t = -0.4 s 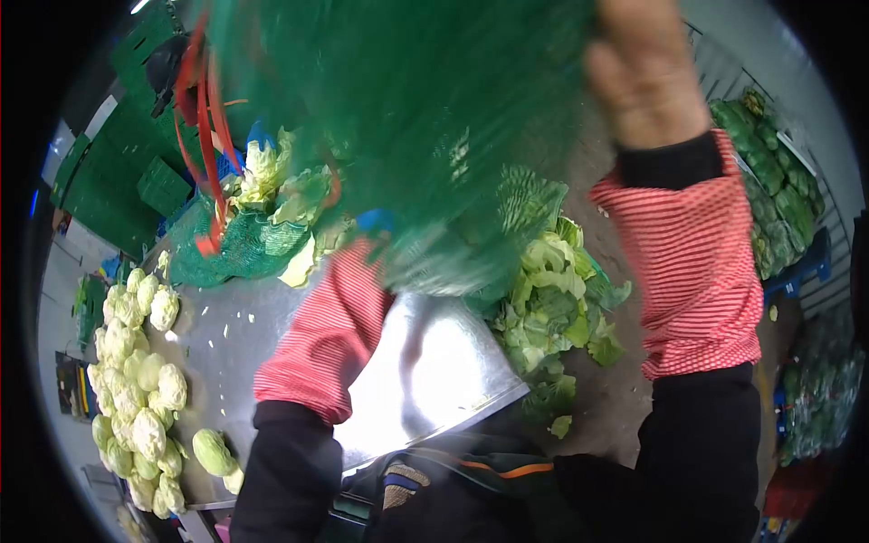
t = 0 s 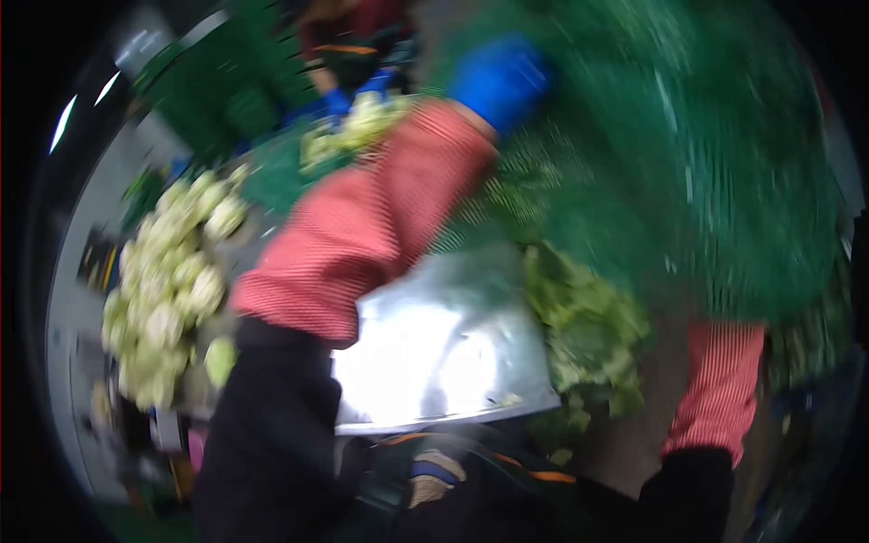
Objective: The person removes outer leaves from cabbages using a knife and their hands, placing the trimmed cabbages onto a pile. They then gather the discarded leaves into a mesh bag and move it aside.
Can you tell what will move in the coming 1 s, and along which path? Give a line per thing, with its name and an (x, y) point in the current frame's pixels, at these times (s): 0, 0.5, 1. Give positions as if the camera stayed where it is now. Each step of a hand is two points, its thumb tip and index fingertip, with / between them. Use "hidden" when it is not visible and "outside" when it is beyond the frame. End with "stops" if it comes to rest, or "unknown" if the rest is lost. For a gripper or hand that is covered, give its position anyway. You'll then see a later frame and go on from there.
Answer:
green mesh bag: (665, 163) (459, 290) (278, 299)
small trimmed green cabbage: (221, 361) (221, 361) (205, 351)
left hand: (531, 80)/(531, 81) (351, 316)/(340, 293) (221, 360)/(195, 346)
right hand: (706, 164)/(704, 160) (466, 297)/(468, 288) (258, 388)/(262, 381)

